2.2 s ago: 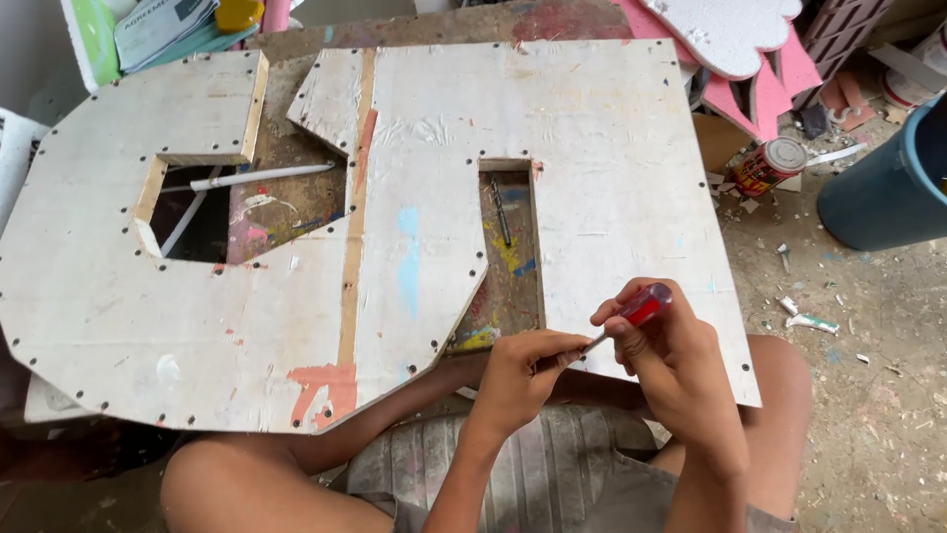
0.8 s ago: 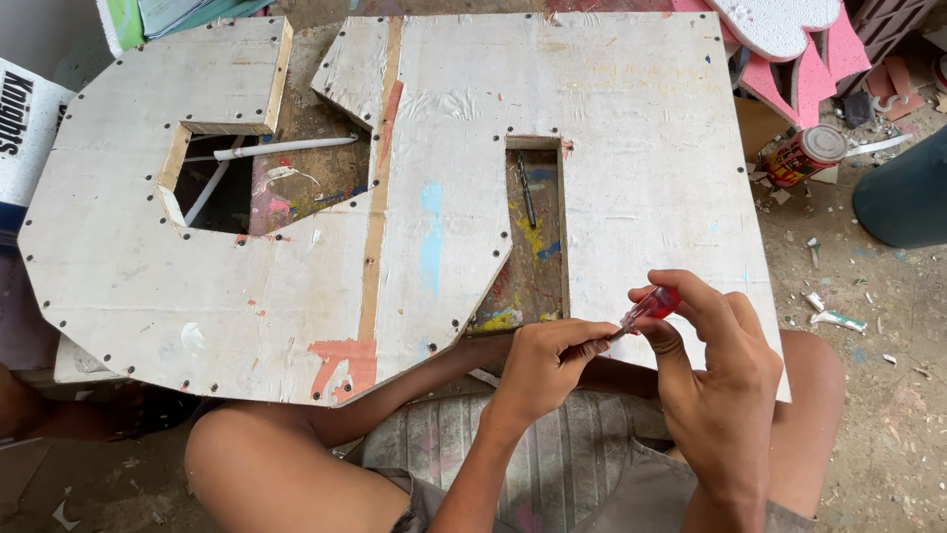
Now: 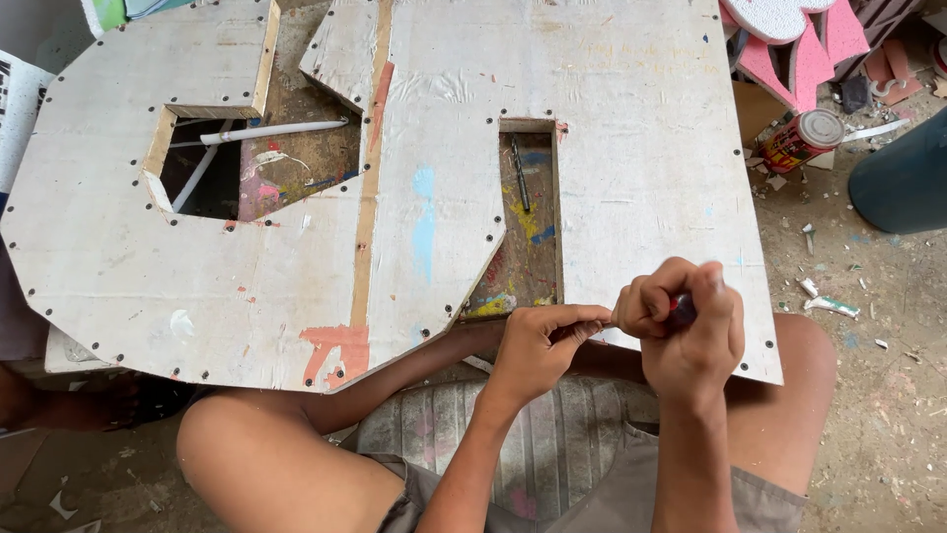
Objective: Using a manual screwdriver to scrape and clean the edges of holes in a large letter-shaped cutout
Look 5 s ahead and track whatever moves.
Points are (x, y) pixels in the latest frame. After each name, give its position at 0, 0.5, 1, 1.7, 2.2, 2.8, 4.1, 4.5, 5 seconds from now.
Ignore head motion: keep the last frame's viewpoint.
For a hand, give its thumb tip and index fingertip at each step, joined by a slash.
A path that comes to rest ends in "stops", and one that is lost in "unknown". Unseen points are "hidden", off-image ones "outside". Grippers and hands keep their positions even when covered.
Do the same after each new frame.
red-handled screwdriver: (669, 314) (663, 298) (643, 302) (642, 299) (641, 298) (639, 284) (622, 294) (635, 294) (654, 300)
right hand: (729, 271)/(655, 318) (725, 268)/(672, 275) (683, 265)/(646, 273) (651, 291)/(633, 339) (662, 248)/(630, 305) (654, 264)/(625, 294) (627, 252)/(609, 300) (675, 272)/(634, 267) (687, 262)/(669, 261)

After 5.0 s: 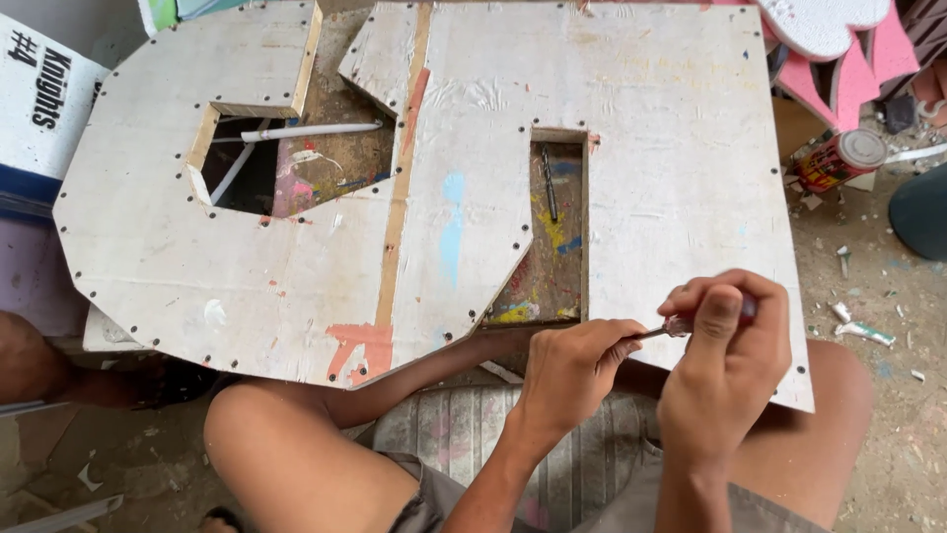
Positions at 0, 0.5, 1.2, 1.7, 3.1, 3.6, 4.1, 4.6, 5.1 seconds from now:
red-handled screwdriver: (685, 321) (671, 313) (654, 291) (692, 289) (658, 306) (653, 309) (662, 299) (677, 308) (679, 312)
right hand: (723, 286)/(703, 283) (715, 286)/(676, 283) (680, 292)/(615, 290) (725, 252)/(679, 292) (697, 299)/(648, 288) (684, 303)/(644, 295) (704, 294)/(656, 276) (719, 309)/(687, 284) (720, 309)/(668, 296)

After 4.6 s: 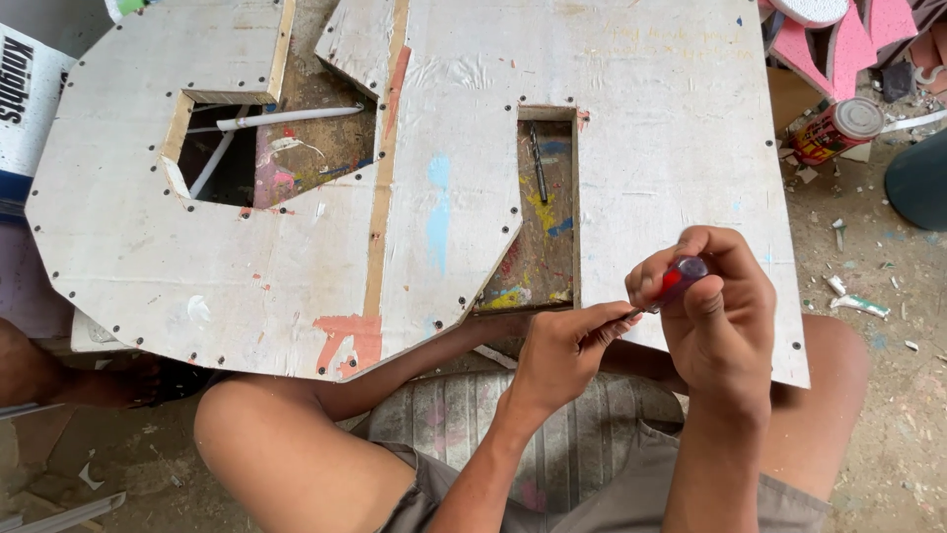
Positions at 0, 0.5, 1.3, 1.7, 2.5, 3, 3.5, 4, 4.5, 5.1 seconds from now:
red-handled screwdriver: (670, 286) (673, 290) (626, 308) (631, 287) (675, 289) (670, 279) (673, 282) (658, 273) (659, 271) (663, 291)
left hand: (626, 320)/(638, 309) (625, 320)/(635, 316) (620, 319)/(612, 341) (617, 322)/(611, 338) (621, 333)/(633, 315) (625, 344)/(632, 312) (629, 342)/(634, 308) (630, 342)/(635, 312) (626, 344)/(629, 310) (617, 302)/(623, 257)
right hand: (714, 285)/(681, 260) (715, 285)/(661, 273) (655, 327)/(623, 283) (666, 275)/(613, 275) (720, 290)/(677, 265) (726, 281)/(658, 262) (715, 284)/(652, 281) (685, 278)/(650, 258) (692, 268)/(644, 258) (694, 284)/(636, 303)

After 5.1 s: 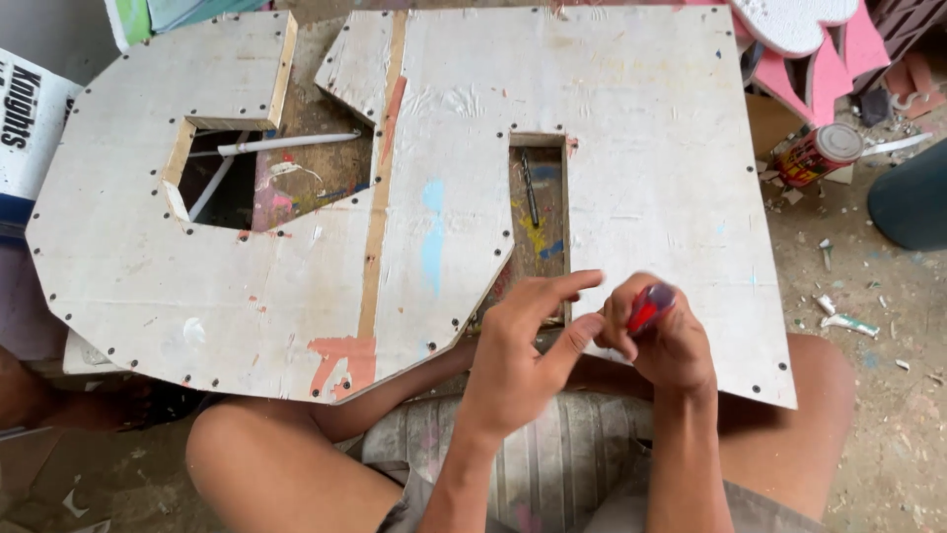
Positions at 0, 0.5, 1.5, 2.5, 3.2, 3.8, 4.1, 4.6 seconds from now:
red-handled screwdriver: (645, 311) (666, 337) (659, 316) (666, 301) (667, 299) (669, 297) (654, 306) (687, 306)
left hand: (599, 323)/(604, 279) (657, 351)/(694, 320) (701, 327)/(687, 289) (683, 310)/(671, 286) (672, 314)/(706, 278) (671, 313)/(689, 268) (701, 312)/(645, 307) (674, 324)/(717, 270)
right hand: (674, 304)/(620, 323) (660, 321)/(628, 325) (651, 315)/(643, 328) (653, 332)/(650, 282) (670, 316)/(659, 339) (655, 316)/(639, 315) (640, 330)/(639, 313) (676, 318)/(653, 319)

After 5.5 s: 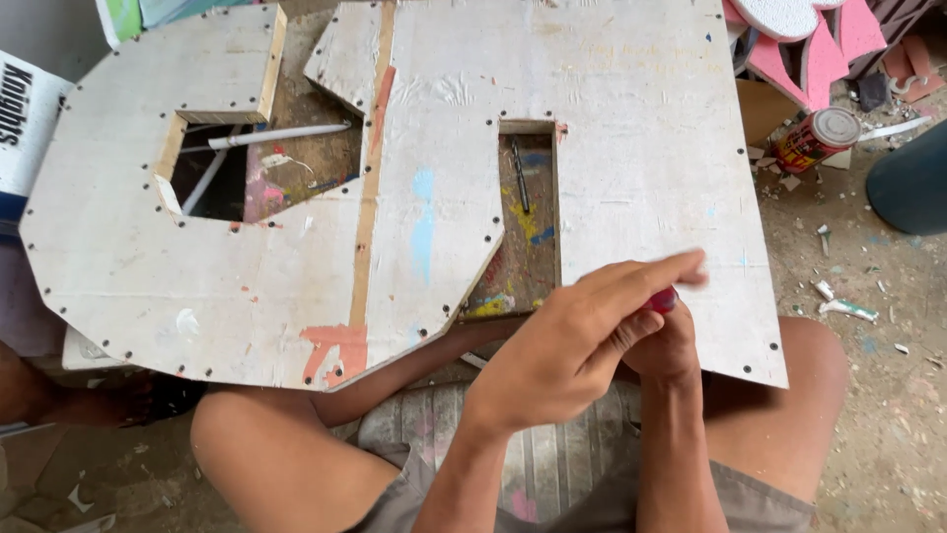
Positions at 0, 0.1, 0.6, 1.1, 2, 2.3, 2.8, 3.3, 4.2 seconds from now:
red-handled screwdriver: (658, 302) (654, 300) (633, 269) (638, 287) (667, 270) (645, 283) (697, 315) (673, 257) (646, 267)
left hand: (658, 317)/(696, 254) (667, 315)/(695, 274) (660, 294)/(648, 230) (703, 280)/(622, 288) (674, 280)/(688, 239) (704, 290)/(640, 268) (683, 318)/(709, 290) (680, 278)/(710, 219) (675, 275)/(692, 235)
right hand: (648, 281)/(617, 272) (652, 286)/(618, 273) (655, 295)/(616, 275) (645, 283)/(615, 289) (664, 282)/(623, 276) (638, 290)/(640, 290) (696, 290)/(650, 267) (666, 286)/(642, 273) (651, 272)/(624, 289)

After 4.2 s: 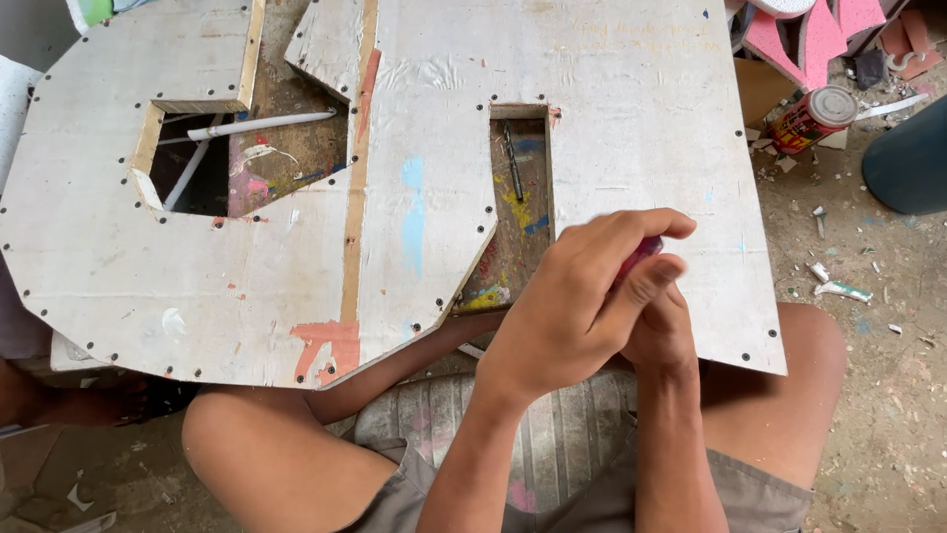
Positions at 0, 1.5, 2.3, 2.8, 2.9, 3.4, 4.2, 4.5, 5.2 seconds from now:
red-handled screwdriver: (639, 256) (625, 283) (653, 251) (649, 254) (647, 257) (653, 283) (637, 292) (646, 275) (645, 257)
left hand: (670, 266)/(687, 223) (669, 257)/(606, 280) (642, 259)/(669, 216) (642, 260)/(669, 218) (639, 262)/(669, 221) (664, 296)/(674, 259) (711, 317)/(648, 279) (694, 295)/(682, 227) (648, 283)/(665, 231)
right hand: (645, 261)/(618, 277) (639, 314)/(625, 277) (652, 269)/(617, 258) (655, 274)/(617, 268) (654, 274)/(616, 270) (662, 289)/(616, 298) (643, 289)/(634, 275) (655, 271)/(623, 290) (637, 267)/(615, 293)

